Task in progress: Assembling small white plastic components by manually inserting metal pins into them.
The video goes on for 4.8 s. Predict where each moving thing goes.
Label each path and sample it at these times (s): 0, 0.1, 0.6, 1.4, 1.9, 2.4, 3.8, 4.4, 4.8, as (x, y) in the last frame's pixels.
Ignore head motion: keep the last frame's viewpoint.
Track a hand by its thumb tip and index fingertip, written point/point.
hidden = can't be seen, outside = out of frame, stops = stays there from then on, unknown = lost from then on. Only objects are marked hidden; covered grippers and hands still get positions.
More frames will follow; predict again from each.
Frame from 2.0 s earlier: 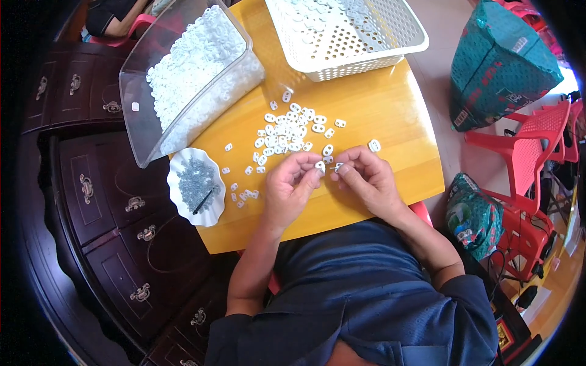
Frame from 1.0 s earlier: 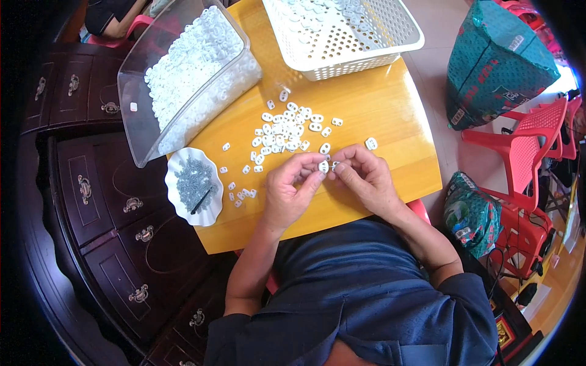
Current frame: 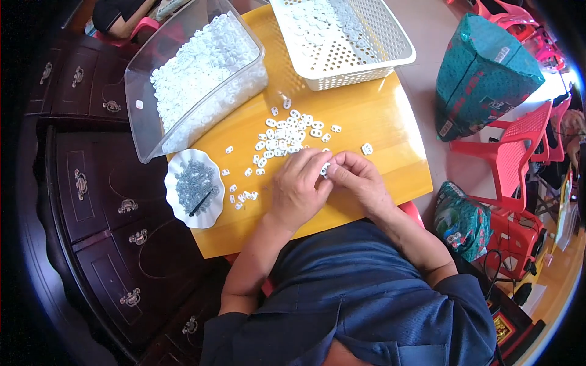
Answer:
white oval plastic shell: (325, 169) (324, 171) (323, 175) (360, 174) (386, 149) stops
small white plastic insert: (326, 161) (326, 161) (326, 161) (326, 161) (326, 161) hidden hidden hidden (313, 183)
small metal pin: hidden hidden hidden (316, 183) hidden hidden hidden hidden (261, 188)
left hand: (328, 175)/(330, 149) (325, 177)/(328, 154) (329, 178)/(326, 161) (298, 179)/(294, 161) (311, 191)/(310, 184) (301, 196)/(296, 195) (254, 197)/(255, 194) (243, 198)/(244, 195) (265, 192)/(261, 187)
right hand: (332, 166)/(327, 169) (330, 167)/(325, 170) (328, 168)/(321, 176) (354, 169)/(354, 174) (373, 143)/(379, 141) (303, 175)/(302, 168) (291, 151)/(291, 146) (283, 152)/(284, 149) (276, 184)/(280, 182)

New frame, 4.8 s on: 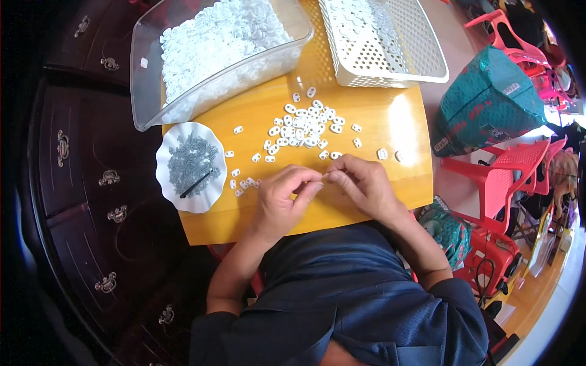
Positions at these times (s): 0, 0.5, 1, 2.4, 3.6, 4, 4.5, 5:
small white plastic insert: (326, 177) (345, 178) (351, 175) (350, 165) (387, 159) (385, 155) (367, 158) (362, 160)
small metal pin: (322, 178) hidden hidden (362, 161) (400, 155) (399, 149) (378, 152) (372, 156)
left hand: (317, 183)/(315, 176) (344, 178)/(346, 171) (358, 172)/(359, 166) (353, 161)/(354, 158) (377, 153)/(378, 145) (372, 145)/(376, 139) (364, 155)/(368, 145) (360, 161)/(361, 148)
right hand: (331, 176)/(334, 173) (355, 174)/(350, 171) (365, 170)/(358, 172) (364, 159)/(361, 160) (406, 152)/(401, 155) (404, 148)/(400, 150) (383, 151)/(380, 152) (377, 153)/(374, 154)

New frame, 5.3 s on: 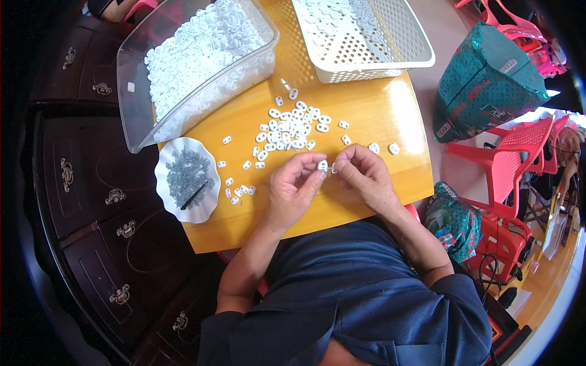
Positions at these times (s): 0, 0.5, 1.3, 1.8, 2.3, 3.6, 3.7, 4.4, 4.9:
white oval plastic shell: (322, 166) (322, 166) (322, 169) (322, 171) (323, 170) (323, 169) (323, 170) (327, 174) (331, 186)
left hand: (322, 173)/(322, 158) (321, 174)/(321, 159) (320, 178)/(320, 164) (318, 180)/(320, 166) (320, 180)/(321, 165) (327, 179)/(328, 155) (327, 178)/(328, 155) (337, 181)/(336, 162) (310, 200)/(308, 179)

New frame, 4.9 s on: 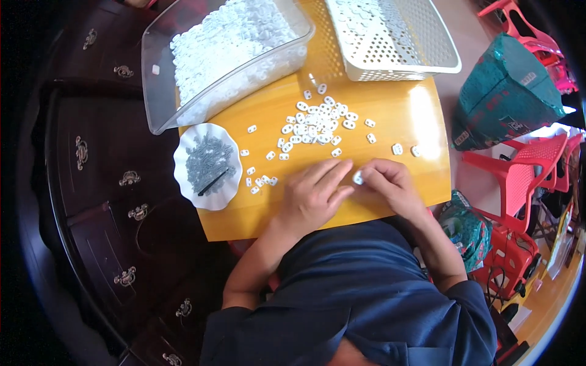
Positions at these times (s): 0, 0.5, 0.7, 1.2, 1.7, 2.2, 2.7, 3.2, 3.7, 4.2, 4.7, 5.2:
white oval plastic shell: (358, 178) (404, 168) (405, 158) (418, 150) (430, 142) stops
left hand: (345, 186)/(346, 164) (277, 183)/(277, 172) (282, 174)/(284, 165) (294, 168)/(299, 160) (386, 158)/(383, 162) (510, 194)/(511, 193) (524, 197)/(521, 195) (494, 189)/(489, 190) (497, 193)/(491, 192) (490, 187)/(485, 187) (484, 184)/(479, 184) (478, 184)/(474, 185)
right hand: (366, 171)/(359, 180) (401, 161)/(407, 164) (403, 151)/(412, 153) (388, 153)/(397, 155) (454, 167)/(451, 163) (504, 182)/(491, 196) (512, 187)/(501, 201) (480, 185)/(482, 177) (485, 192)/(487, 187) (513, 148)/(517, 139) (509, 144)/(511, 143) (507, 168)/(514, 159)

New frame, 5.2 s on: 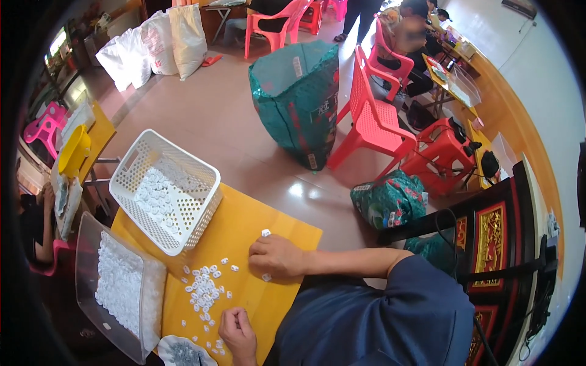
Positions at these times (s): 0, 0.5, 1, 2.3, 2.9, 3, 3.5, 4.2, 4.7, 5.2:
small white plastic insert: (234, 268) (234, 268) hidden hidden hidden hidden hidden (237, 306) (240, 308) (243, 310)
left hand: (240, 312)/(241, 314) (213, 333)/(212, 334) (220, 321)/(220, 321) (217, 318)/(218, 320) (227, 321)/(223, 321) (228, 321)/(224, 320) (228, 322)/(226, 322) (230, 319)/(229, 321) (234, 319)/(232, 320) (221, 326)/(221, 326)
right hand: (262, 270)/(258, 264) (214, 292)/(211, 289) (218, 279)/(219, 274) (226, 315)/(227, 315) (225, 316)/(233, 321) (226, 316)/(232, 321) (226, 317)/(235, 322) (234, 313)/(235, 315) (239, 313)/(241, 311) (228, 321)/(228, 322)

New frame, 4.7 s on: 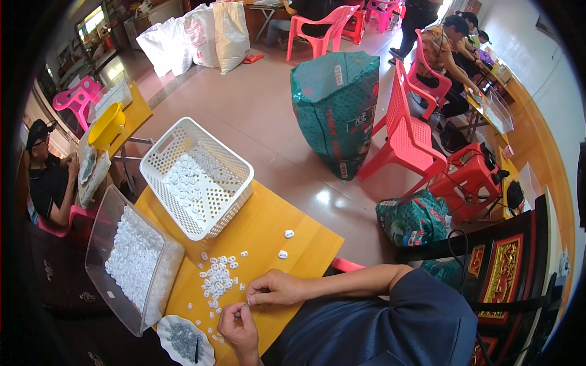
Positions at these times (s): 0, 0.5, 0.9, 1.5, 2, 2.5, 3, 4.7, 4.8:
small white plastic insert: (238, 304) (234, 308) (230, 322) (230, 323) (232, 323) (232, 317) (235, 304) (264, 270) (263, 271)
left hand: (244, 306)/(242, 307) (229, 313)/(229, 313) (223, 325)/(223, 325) (223, 325)/(223, 325) (225, 326)/(224, 326) (227, 320)/(226, 320) (221, 304)/(219, 301) (244, 275)/(239, 273) (242, 276)/(237, 273)
right hand: (251, 301)/(253, 300) (237, 309)/(237, 310) (231, 321)/(233, 322) (231, 322)/(233, 322) (233, 323)/(235, 323) (233, 317)/(235, 316) (236, 304)/(238, 306) (267, 269)/(269, 272) (266, 269)/(268, 273)

